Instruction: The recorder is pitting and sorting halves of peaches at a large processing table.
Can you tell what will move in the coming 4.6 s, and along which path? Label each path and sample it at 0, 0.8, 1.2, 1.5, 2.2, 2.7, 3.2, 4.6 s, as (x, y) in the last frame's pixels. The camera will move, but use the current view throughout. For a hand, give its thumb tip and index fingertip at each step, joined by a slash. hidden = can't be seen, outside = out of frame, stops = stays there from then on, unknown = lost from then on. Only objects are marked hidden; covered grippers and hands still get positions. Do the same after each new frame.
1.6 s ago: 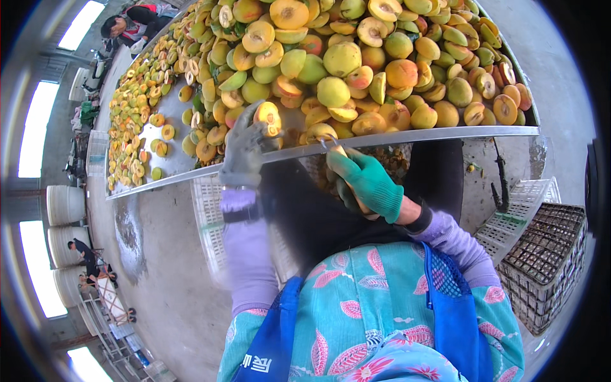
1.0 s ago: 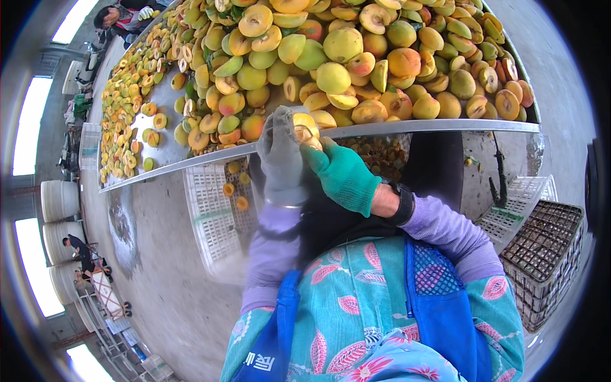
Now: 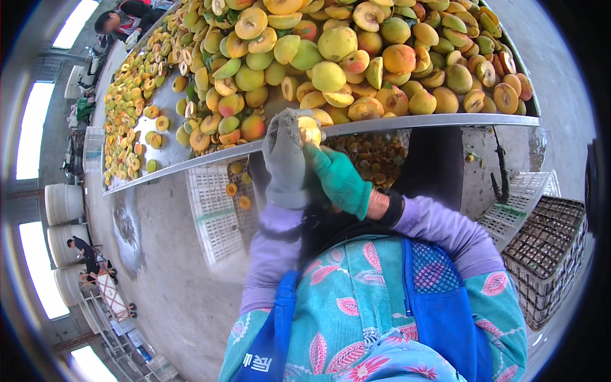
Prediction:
wooden-handled pitting knife: (323, 162) (341, 166) (346, 174) (343, 162) (326, 157) (336, 163) (331, 167) (331, 155)
yellow peach half: (308, 132) (242, 155) hidden hidden hidden hidden hidden hidden
red-blushed peach half: (253, 127) (253, 127) (253, 120) (253, 116) (310, 131) (330, 121) (313, 130) hidden
yellow peach half: (322, 117) (322, 117) (322, 117) (322, 117) (322, 117) hidden hidden (312, 128)
left hand: (289, 116)/(301, 113) (231, 139)/(247, 134) (263, 124)/(247, 121) (260, 121)/(254, 112) (287, 113)/(307, 112) (323, 93)/(331, 97) (300, 109)/(321, 113) (297, 119)/(310, 112)
right hand: (308, 146)/(301, 164) (338, 138)/(343, 172) (333, 139)/(331, 172) (328, 134)/(324, 158) (310, 149)/(315, 150) (322, 134)/(312, 158) (319, 136)/(321, 164) (315, 150)/(324, 152)

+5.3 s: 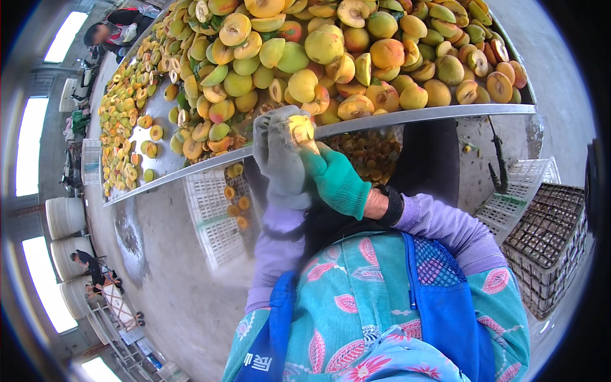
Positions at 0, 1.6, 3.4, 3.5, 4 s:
wooden-handled pitting knife: (319, 159) (324, 177) (321, 155) (320, 156) (327, 149)
yellow peach half: (301, 130) (315, 130) hidden hidden hidden
yellow-green peach half: (303, 85) (303, 85) (300, 129) (300, 132) (312, 124)
left hand: (277, 120)/(289, 112) (316, 100)/(320, 111) (284, 117)/(296, 108) (290, 119)/(298, 113) (288, 108)/(304, 104)
right hand: (307, 143)/(299, 150) (305, 137)/(303, 172) (305, 144)/(305, 149) (306, 141)/(303, 151) (311, 142)/(310, 153)

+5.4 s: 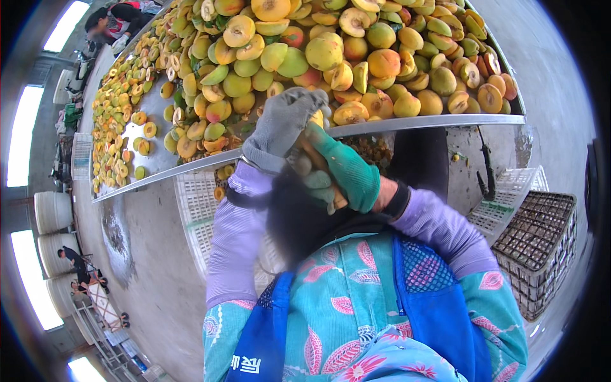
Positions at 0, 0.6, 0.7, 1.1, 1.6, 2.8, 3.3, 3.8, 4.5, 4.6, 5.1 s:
wooden-handled pitting knife: (322, 167) (277, 191) (272, 200) (344, 171) (314, 159) (310, 165) (308, 176) (351, 155) (315, 144) (315, 145) (320, 158)
yellow-green peach half: (316, 119) (256, 151) (236, 166) hidden hidden hidden hidden hidden hidden hidden hidden
yellow peach half: hidden hidden hidden hidden (288, 140) (304, 114) (269, 146) hidden hidden hidden hidden
orange peach half: hidden (306, 100) (306, 100) (306, 100) (306, 100) (306, 100) (306, 100) (293, 110) (292, 121) (292, 123) (304, 125)
left hand: (312, 92)/(321, 101) (228, 136)/(255, 135) (207, 156)/(226, 145) (296, 125)/(279, 117) (268, 130)/(284, 116) (292, 86)/(307, 97) (248, 136)/(267, 130) (305, 115)/(284, 109) (275, 112)/(293, 101) (273, 112)/(293, 103) (293, 107)/(316, 113)
right hand: (313, 126)/(303, 168) (264, 164)/(276, 206) (262, 170)/(276, 210) (337, 146)/(325, 167) (298, 162)/(312, 159) (299, 123)/(293, 161) (302, 150)/(311, 185) (345, 117)/(337, 148) (298, 138)/(306, 146) (299, 137)/(302, 146) (310, 142)/(296, 148)

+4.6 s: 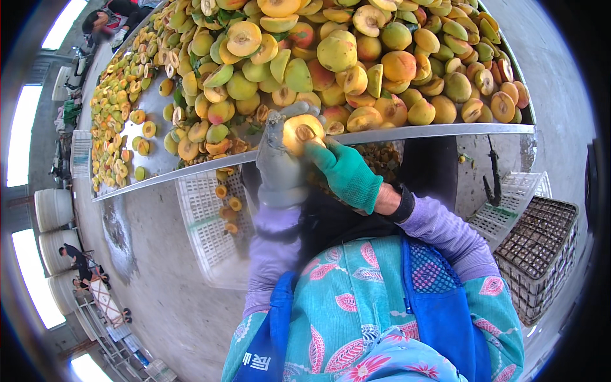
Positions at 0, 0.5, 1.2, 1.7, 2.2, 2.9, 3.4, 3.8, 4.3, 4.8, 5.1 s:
wooden-handled pitting knife: (325, 155) (331, 169) (331, 183) (351, 170) hidden hidden hidden hidden (330, 149) (338, 149) (350, 152)
orange peach half: (304, 135) (318, 139) (321, 145) (349, 121) (296, 139) hidden hidden hidden hidden hidden hidden
greenish peach half with dark pit: hidden hidden hidden hidden hidden hidden hidden hidden (293, 139) (319, 131) (340, 129)
left hand: (281, 119)/(301, 108) (303, 116)/(327, 121) (297, 121)/(315, 119) (326, 97)/(334, 105) (297, 125)/(281, 88) (296, 98)/(272, 64) (309, 100)/(295, 64) (286, 145)/(279, 122) (276, 136)/(285, 115) (293, 117)/(313, 111) (318, 107)/(331, 106)
right hand: (309, 147)/(310, 153) (321, 153)/(305, 157) (325, 145)/(325, 190) (335, 140)/(326, 179) (308, 158)/(324, 200) (338, 138)/(320, 166) (322, 132)/(316, 161) (313, 144)/(304, 161) (317, 151)/(330, 147) (322, 159)/(332, 147) (337, 148)/(333, 150)

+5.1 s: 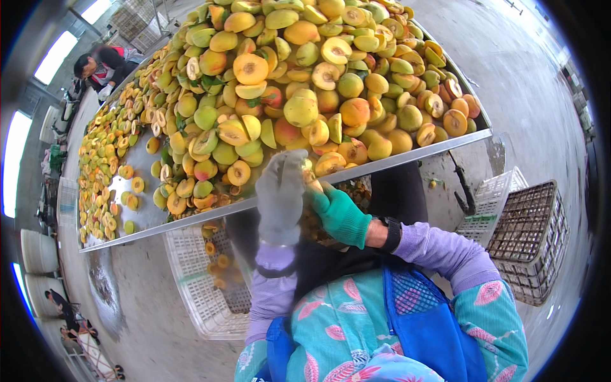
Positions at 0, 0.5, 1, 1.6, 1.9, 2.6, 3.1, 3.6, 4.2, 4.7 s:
wooden-handled pitting knife: (319, 192) (322, 179) (331, 174) (326, 187) (320, 190) hidden hidden (372, 149) (376, 104) (387, 103)
greenish peach half with dark pit: (307, 172) (308, 159) (301, 159) (309, 173) (303, 175) (312, 169) (312, 153) (322, 143) (333, 132) (339, 163)
left hand: (286, 156)/(297, 154) (294, 150)/(299, 143) (292, 163)/(280, 139) (285, 165)/(294, 159) (282, 168)/(285, 165) (293, 166)/(292, 162) (303, 147)/(303, 151) (347, 112)/(342, 110) (332, 116)/(335, 109) (346, 166)/(338, 149)
right hand: (307, 189)/(305, 193) (310, 174)/(313, 177) (320, 146)/(319, 155) (318, 189)/(326, 188) (308, 199)/(316, 184) (306, 194)/(308, 185) (313, 165)/(301, 183) (364, 116)/(350, 144) (368, 102)/(378, 108) outside/(380, 2)

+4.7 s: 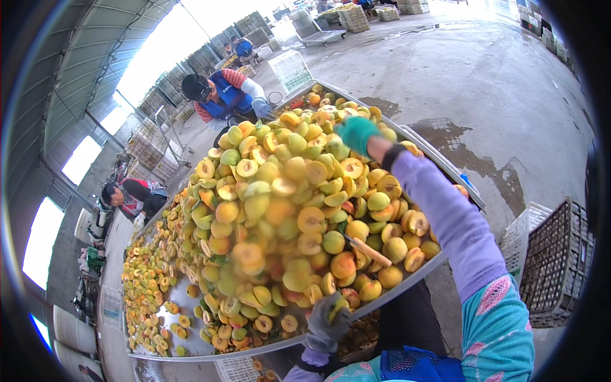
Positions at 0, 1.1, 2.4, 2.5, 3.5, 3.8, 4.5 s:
red-handled pitting knife: (297, 103) (297, 103) hidden hidden (309, 198) (338, 298) (326, 321)
greenish peach half with dark pit: (338, 308) (347, 316) (237, 220) (235, 223) (270, 293) (285, 319) (288, 332)
left hand: (345, 309)/(336, 297) (356, 318)/(347, 311) (216, 215)/(233, 210) (216, 211)/(232, 206) (257, 292)/(260, 270) (267, 315)/(277, 296) (277, 328)/(284, 311)
right hand: (335, 131)/(341, 133) (315, 92)/(313, 94) (303, 78)/(306, 89) (298, 77)/(302, 87) (290, 209)/(290, 198) (306, 305)/(313, 304) (313, 336)/(317, 326)

